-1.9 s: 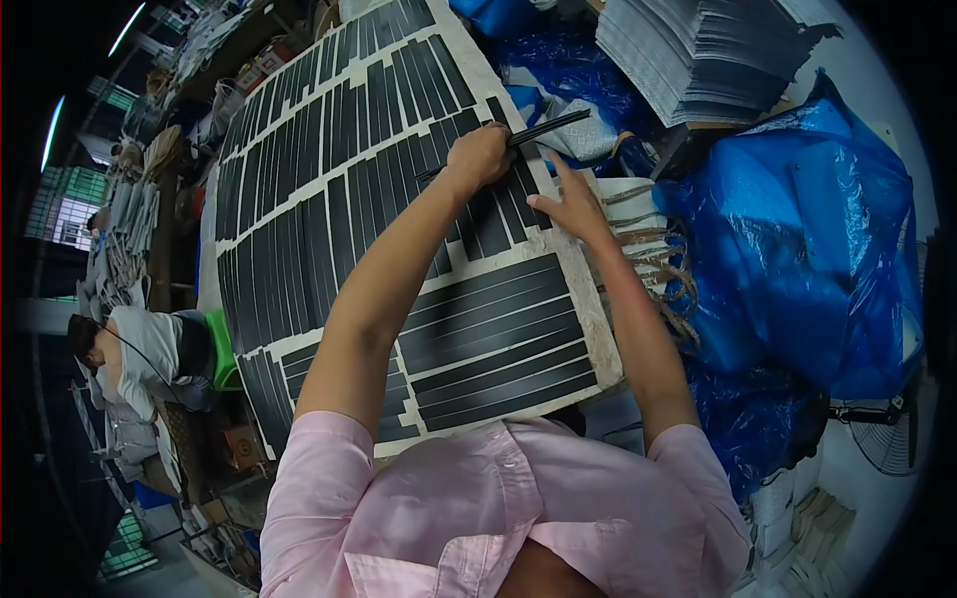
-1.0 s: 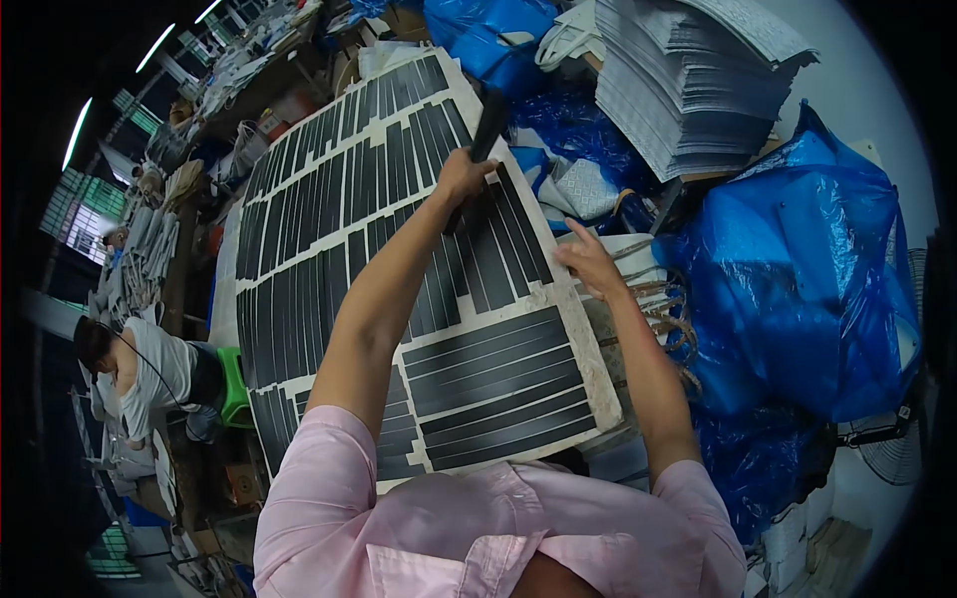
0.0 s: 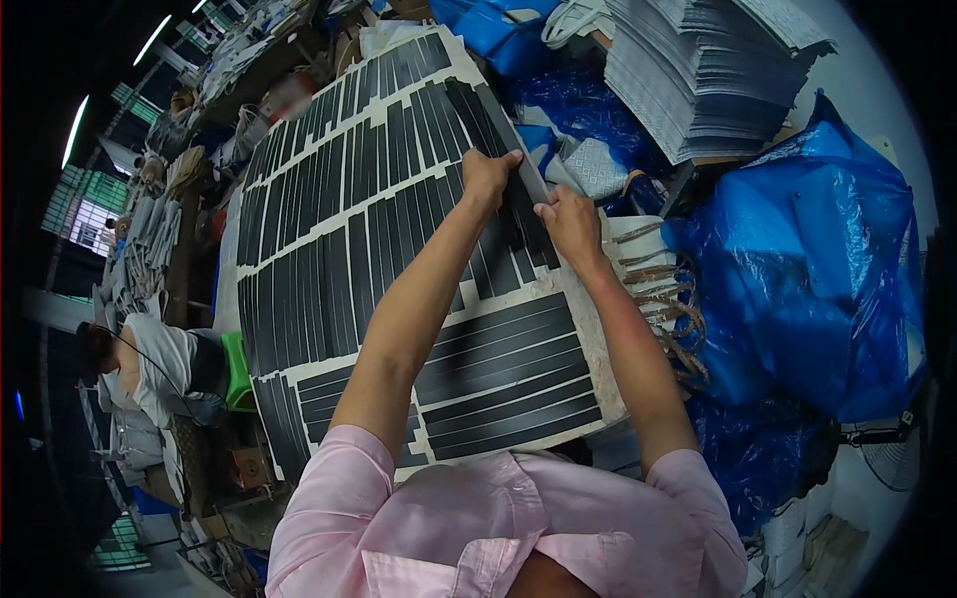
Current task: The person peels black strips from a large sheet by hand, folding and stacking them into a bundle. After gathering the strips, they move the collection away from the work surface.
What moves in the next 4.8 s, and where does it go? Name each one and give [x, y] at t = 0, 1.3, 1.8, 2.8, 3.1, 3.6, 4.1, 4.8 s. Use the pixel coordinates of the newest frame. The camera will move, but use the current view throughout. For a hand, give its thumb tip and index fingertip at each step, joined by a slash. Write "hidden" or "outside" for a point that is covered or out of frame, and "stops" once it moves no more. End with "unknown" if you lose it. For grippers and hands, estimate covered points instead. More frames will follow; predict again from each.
bundle of black strips: [490, 164] [482, 163] [518, 169] [564, 261] [579, 252] [469, 215] [511, 252] [565, 292]
black strip: [514, 149] [538, 200] [547, 215] hidden hidden [560, 248] stops
black strip: hidden hidden hidden [584, 274] [595, 278] [601, 322] [595, 350] [594, 362]
left hand: [515, 156]/[500, 155] [496, 158]/[489, 149] [522, 177]/[523, 164] [579, 208]/[581, 206] [593, 226]/[596, 224] [495, 190]/[492, 190] [541, 259]/[536, 254] [566, 304]/[571, 285]
right hand: [540, 206]/[554, 205] [560, 231]/[563, 227] [557, 237]/[563, 236] [581, 244]/[583, 242] [586, 259]/[598, 251] [616, 347]/[616, 345] [607, 372]/[608, 373] [602, 373]/[614, 368]

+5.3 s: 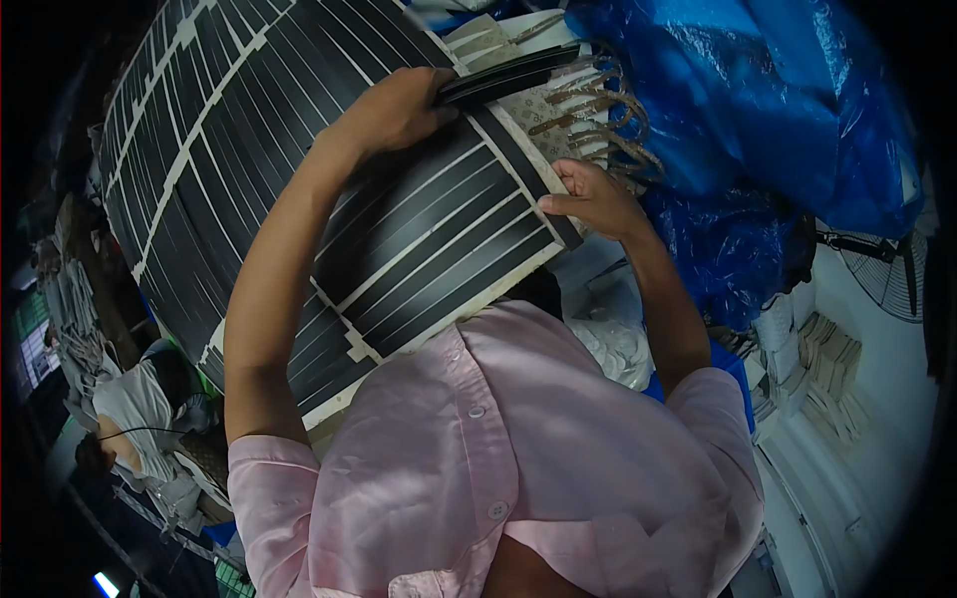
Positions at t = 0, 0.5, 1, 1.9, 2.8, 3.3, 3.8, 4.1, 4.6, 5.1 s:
bundle of black strips: [456, 94] [381, 63] [289, 74] [331, 65] [451, 99] [448, 93] [333, 41] [261, 66] [219, 42] [202, 37]
black strip: [526, 172] [516, 155] [516, 152] [521, 155] [518, 169] [525, 174] [518, 157] stops
black strip: hidden [408, 56] [322, 82] [357, 86] hidden hidden [362, 42] [294, 46] outside outside
left hand: [454, 111]/[454, 90] [408, 73]/[402, 67] [316, 56]/[321, 58] [359, 56]/[363, 61] [458, 117]/[454, 89] [454, 108]/[449, 88] [368, 26]/[365, 33] [280, 29]/[282, 41] [231, 10]/[240, 21] [215, 11]/[219, 16]
right hand: [541, 206]/[532, 184] [502, 136]/[494, 128] [506, 147]/[504, 128] [566, 216]/[568, 224] [559, 224]/[575, 219] [545, 209]/[534, 201] [502, 128]/[492, 123] [326, 81]/[336, 80] outside outside

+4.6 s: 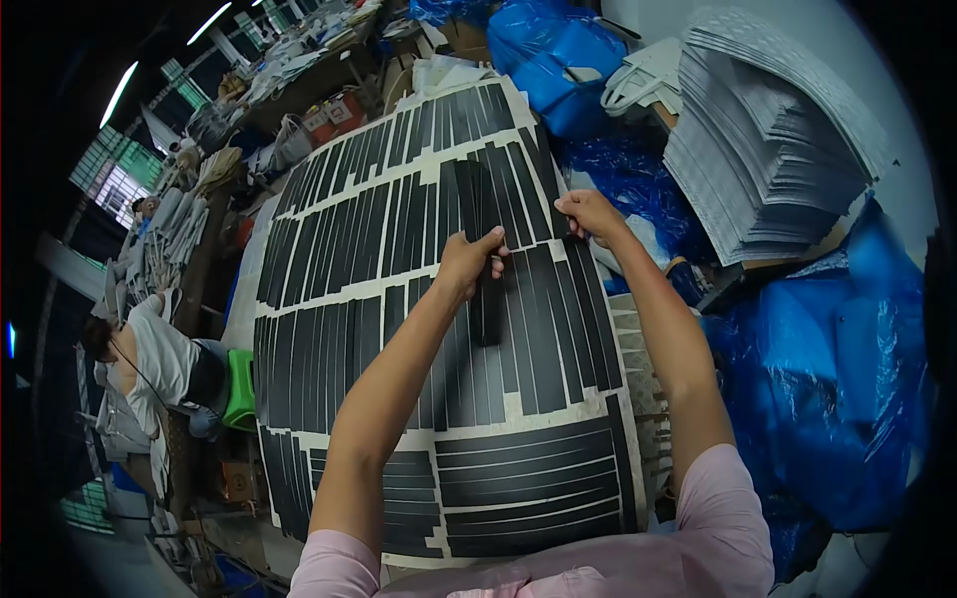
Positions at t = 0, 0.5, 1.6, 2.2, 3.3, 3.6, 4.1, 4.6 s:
bundle of black strips: [478, 248] [464, 222] [443, 289] stops
black strip: [558, 187] [527, 191] [523, 191] [549, 185] [542, 180] [522, 179] [530, 182] [520, 186]
black strip: hidden [490, 228] [469, 289] stops
left hand: [502, 228]/[502, 242] [486, 209]/[483, 213] [454, 269]/[459, 275] stops
right hand: [555, 203]/[557, 212] [530, 208]/[546, 208] [528, 208]/[535, 207] [551, 200]/[554, 203] [547, 191]/[554, 202] [533, 199]/[540, 195] [539, 214]/[547, 204] [541, 234]/[548, 229]

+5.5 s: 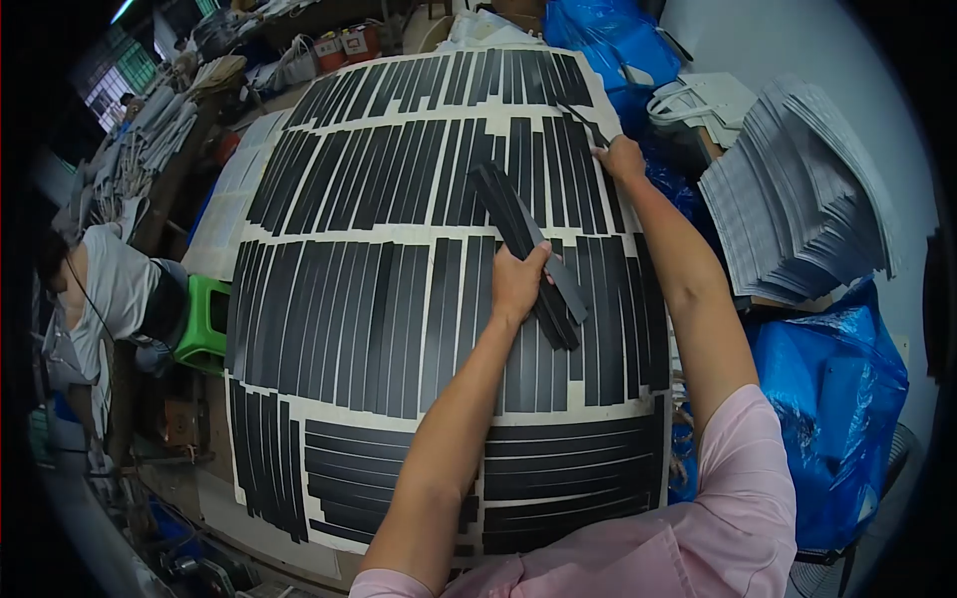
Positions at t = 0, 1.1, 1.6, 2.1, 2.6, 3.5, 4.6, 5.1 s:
black strip: [591, 133] [636, 142] [617, 169] [607, 176] [608, 156] [593, 153] [562, 128] [579, 142]
right hand: [596, 148]/[612, 150] [639, 152]/[643, 152] [618, 168]/[620, 177] [605, 175]/[610, 184] [600, 179]/[609, 186] [599, 181]/[606, 167] [591, 143]/[583, 131] [644, 183]/[647, 179]

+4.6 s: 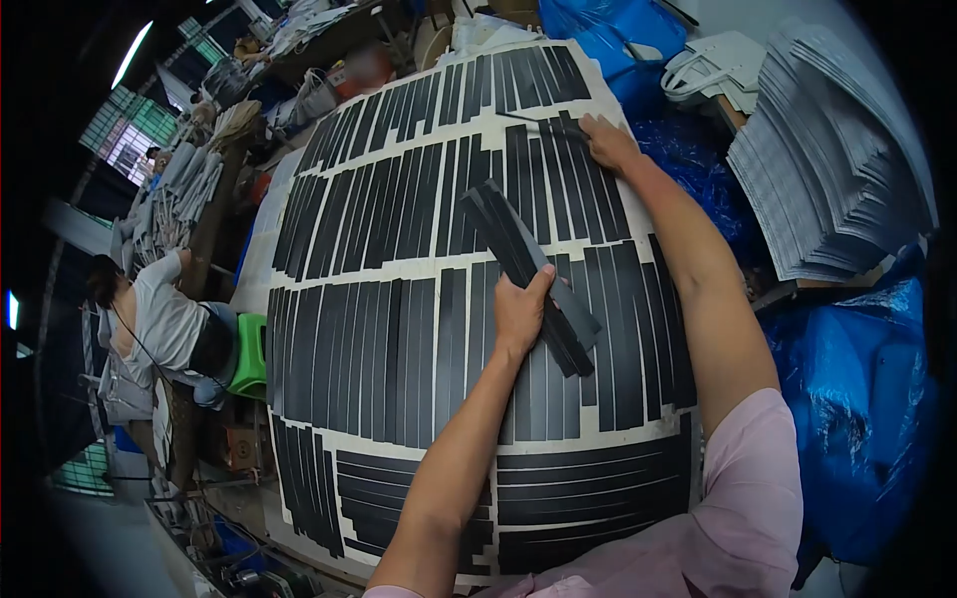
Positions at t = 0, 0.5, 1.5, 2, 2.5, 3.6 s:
black strip: [559, 129] [579, 141] [621, 171] stops
right hand: [593, 138]/[583, 127] [647, 178]/[653, 170] [630, 186]/[628, 172] [629, 184]/[628, 174] [625, 187]/[629, 182] [620, 185]/[613, 164]

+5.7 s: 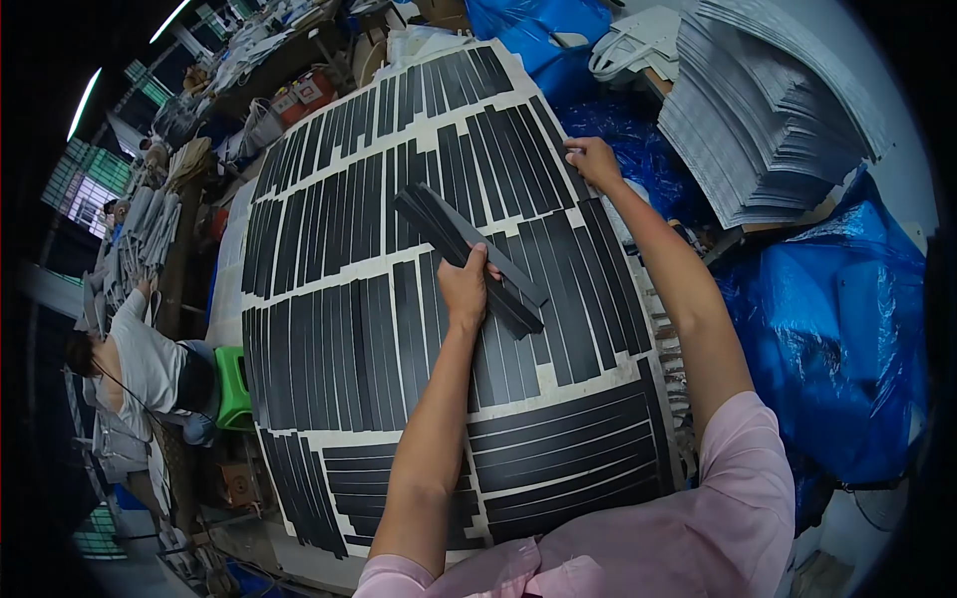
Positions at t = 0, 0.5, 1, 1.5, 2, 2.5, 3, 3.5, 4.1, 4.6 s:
black strip: hidden [485, 247] [486, 249] [486, 247] [485, 247] [484, 246] [484, 245] [484, 245] [486, 244] [507, 177]
right hand: [570, 156]/[566, 142] [566, 158]/[563, 145] [562, 159]/[561, 149] [559, 153]/[560, 144] [558, 154]/[558, 145] [559, 158]/[560, 153] [554, 151]/[548, 134] [535, 130]/[535, 114] [500, 156]/[515, 129] [534, 209]/[533, 208]

